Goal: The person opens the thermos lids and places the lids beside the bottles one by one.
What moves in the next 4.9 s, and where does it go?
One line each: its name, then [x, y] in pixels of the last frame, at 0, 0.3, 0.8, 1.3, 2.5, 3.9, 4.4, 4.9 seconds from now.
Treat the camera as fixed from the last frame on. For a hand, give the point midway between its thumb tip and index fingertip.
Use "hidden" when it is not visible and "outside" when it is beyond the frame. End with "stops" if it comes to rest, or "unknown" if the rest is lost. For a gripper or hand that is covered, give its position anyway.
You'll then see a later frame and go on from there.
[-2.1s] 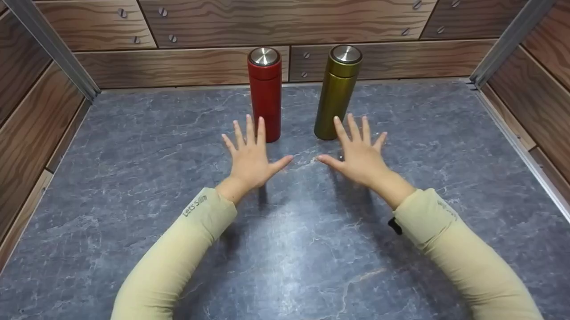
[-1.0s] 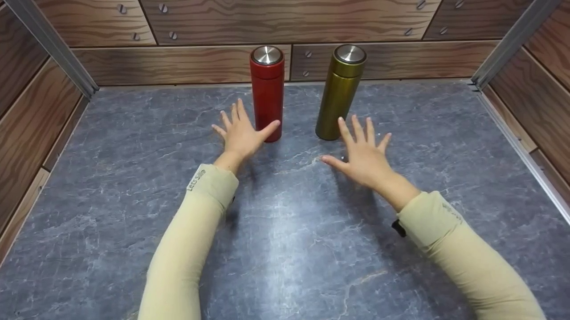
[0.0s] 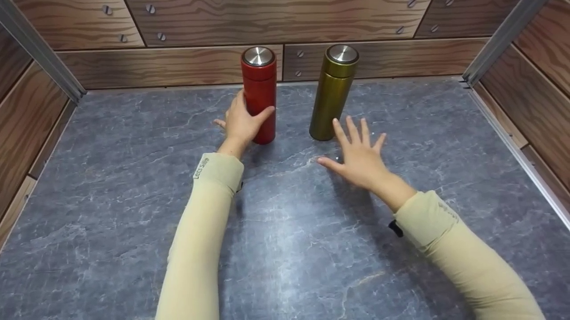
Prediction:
red thermos bottle: [261, 106] [260, 106] [257, 113] [258, 121] [258, 125] [263, 142] [264, 145] [265, 147]
red thermos lid with silver top: [258, 62] [257, 63] [262, 70] [272, 78] [297, 97] [319, 129] [320, 133] [321, 135]
left hand: [269, 104] [269, 105] [268, 111] [270, 119] [277, 126] [286, 145] [286, 148] [288, 150]

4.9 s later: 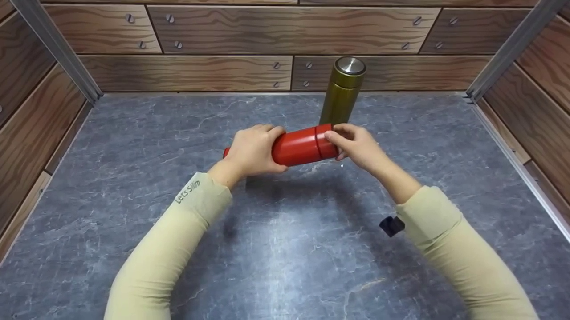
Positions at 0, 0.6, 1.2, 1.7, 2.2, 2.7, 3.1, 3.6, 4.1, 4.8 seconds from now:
right hand: [334, 138] [333, 140] [335, 142] [333, 144] [333, 140] [335, 146] [335, 142] [332, 150] stops

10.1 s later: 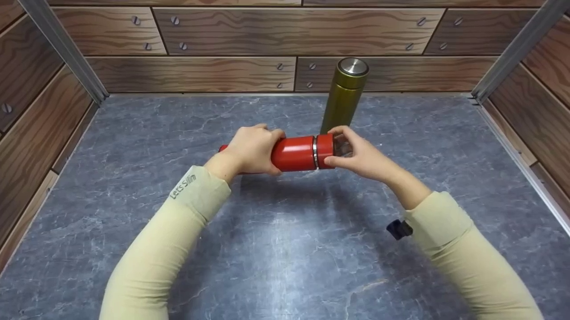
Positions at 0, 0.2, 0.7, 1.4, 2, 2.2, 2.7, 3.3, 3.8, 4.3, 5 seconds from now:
red thermos bottle: [268, 155] [269, 156] [269, 155] [268, 155] [268, 155] [269, 156] [268, 155] [267, 154] [262, 154] [258, 146] [260, 133]
left hand: [291, 162] [291, 163] [291, 163] [290, 162] [291, 163] [291, 163] [291, 163] [291, 161] [286, 161] [280, 149] [274, 131]

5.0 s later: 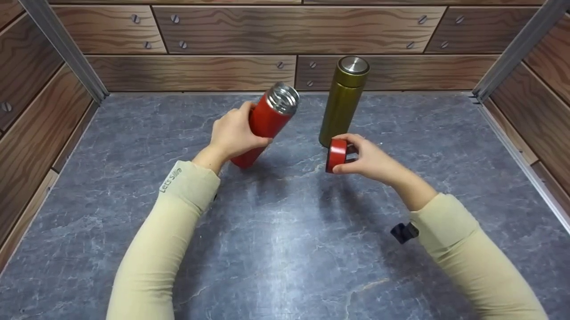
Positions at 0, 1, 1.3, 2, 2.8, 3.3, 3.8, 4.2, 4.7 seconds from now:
red thermos bottle: [260, 132] [262, 117] [260, 117] stops
red thermos lid with silver top: [337, 156] [337, 156] [337, 156] [336, 157] [331, 158] [325, 163] [313, 166] [303, 170] [287, 171]
left hand: [274, 130] [274, 114] [271, 114] [267, 115] [265, 110] [252, 106] [243, 109] [236, 110] [230, 112]
right hand: [340, 159] [341, 160] [341, 160] [340, 162] [337, 163] [331, 166] [320, 169] [311, 174] [295, 175]

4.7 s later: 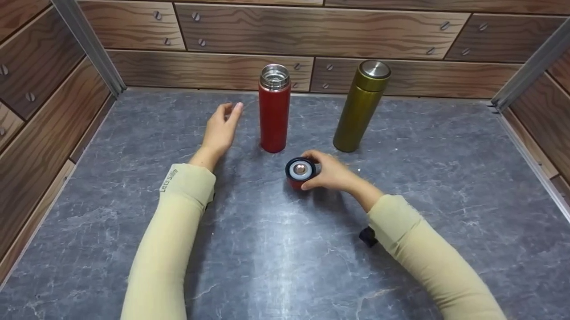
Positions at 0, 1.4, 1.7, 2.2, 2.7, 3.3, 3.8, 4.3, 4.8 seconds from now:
left hand: [247, 111] [244, 115] [242, 118] [249, 128] [264, 132] [294, 137] [319, 135] [341, 129] [355, 120]
right hand: [309, 177] [304, 180] [305, 175] [322, 169] [338, 164] [356, 155] [368, 156] [384, 158] [391, 158]

